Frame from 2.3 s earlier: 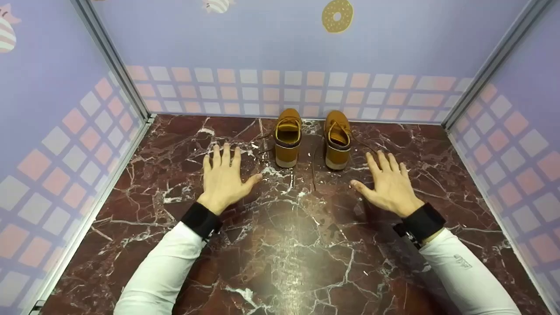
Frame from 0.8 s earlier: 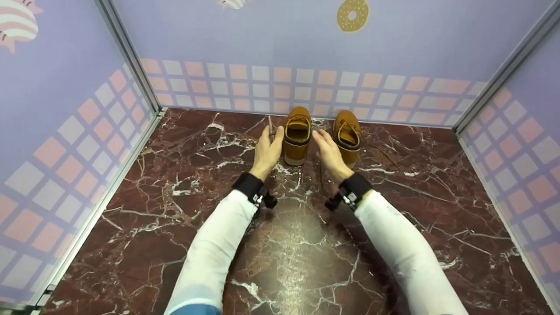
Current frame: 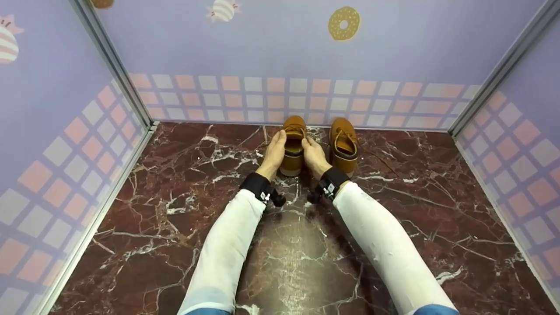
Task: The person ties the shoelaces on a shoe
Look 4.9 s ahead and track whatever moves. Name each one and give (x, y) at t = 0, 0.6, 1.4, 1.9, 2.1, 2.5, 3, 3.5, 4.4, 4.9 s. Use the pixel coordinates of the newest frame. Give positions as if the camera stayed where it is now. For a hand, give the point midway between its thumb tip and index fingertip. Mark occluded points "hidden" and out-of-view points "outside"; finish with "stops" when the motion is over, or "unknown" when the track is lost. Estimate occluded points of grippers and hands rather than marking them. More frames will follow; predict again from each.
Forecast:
tan lace-up shoe: (293, 145) (291, 149) (291, 160) (292, 168) (292, 174) (292, 182) (295, 192) (296, 200) (292, 212) (292, 212)
brown shoelace: (295, 129) (293, 131) (292, 143) (292, 150) (292, 154) (292, 163) (293, 172) (294, 179) (294, 185) (292, 184)
left hand: (279, 127) (277, 126) (281, 140) (283, 151) (283, 157) (283, 168) (288, 182) (289, 191) (272, 190) (277, 190)
right hand: (303, 134) (299, 138) (298, 149) (299, 157) (299, 162) (301, 171) (303, 180) (304, 190) (310, 174) (298, 180)

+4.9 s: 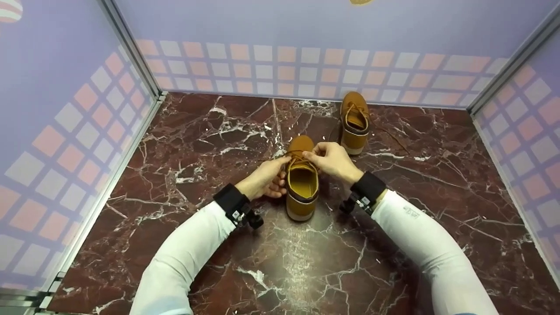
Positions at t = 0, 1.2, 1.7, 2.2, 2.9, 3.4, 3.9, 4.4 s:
brown shoelace: (300, 157) (302, 158) (303, 157) (305, 159) (309, 142) (309, 131) (308, 136) (307, 139)
left hand: (284, 163) (286, 137) (287, 127) (293, 128) (303, 130) (307, 140) (306, 134) (303, 130)
right hand: (305, 154) (322, 133) (326, 122) (323, 122) (313, 114) (299, 107) (302, 111) (311, 138)

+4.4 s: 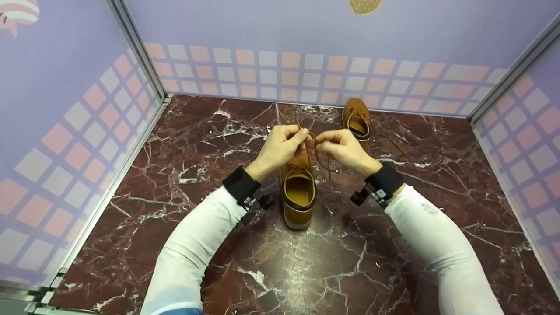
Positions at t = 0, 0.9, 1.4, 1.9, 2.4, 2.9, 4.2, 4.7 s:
brown shoelace: (310, 143) (308, 147) (306, 149) (307, 149) (309, 150) (308, 147) (304, 150) (300, 158)
left hand: (306, 134) (301, 133) (302, 135) (302, 137) (307, 140) (303, 136) (270, 117) (255, 123)
right hand: (313, 142) (311, 152) (304, 152) (308, 145) (302, 160) (306, 141) (342, 107) (351, 112)

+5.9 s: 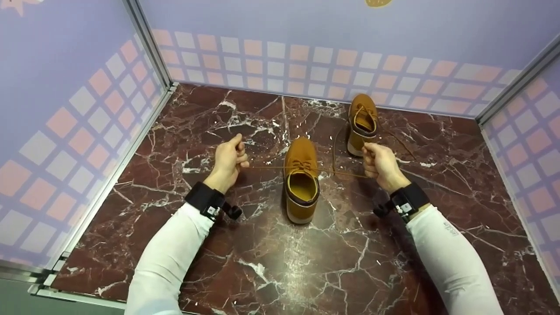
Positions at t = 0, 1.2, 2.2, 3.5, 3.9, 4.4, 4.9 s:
brown shoelace: (302, 168) (301, 167) (301, 166) (302, 165) (303, 164) (303, 158) (297, 155)
left hand: (239, 137) (285, 168) (286, 155) (294, 144) stops
right hand: (363, 145) (315, 168) (317, 174) (319, 170) (321, 155) (306, 135) (273, 126)

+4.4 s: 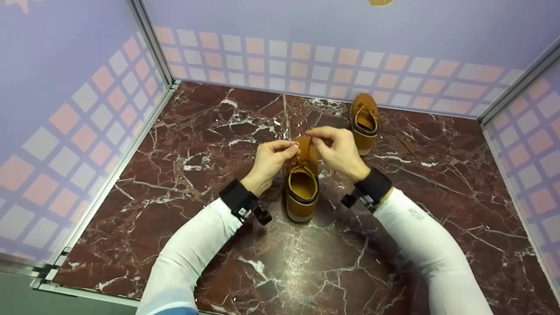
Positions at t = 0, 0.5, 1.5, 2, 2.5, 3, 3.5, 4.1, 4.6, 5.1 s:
left hand: (296, 143) (296, 144) (293, 146) (290, 148) (277, 164) (276, 155) (292, 158) (305, 143) (305, 145) (315, 149)
right hand: (307, 134) (274, 125) (296, 144) (300, 143) (301, 144) (301, 147) stops

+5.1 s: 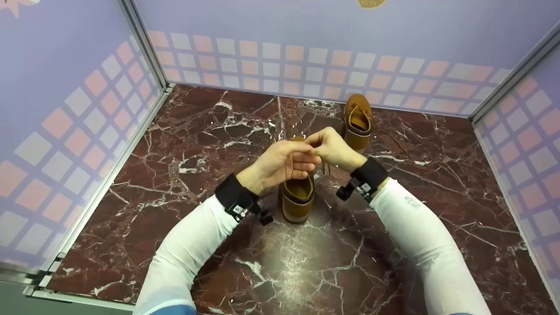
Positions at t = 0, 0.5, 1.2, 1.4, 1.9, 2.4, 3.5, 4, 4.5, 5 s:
left hand: (310, 149) (312, 180) (295, 157) (297, 157) (295, 154) stops
right hand: (298, 149) (297, 149) (298, 151) (297, 150) (299, 152) (306, 165) (297, 160) (310, 160) (299, 159) (295, 157)

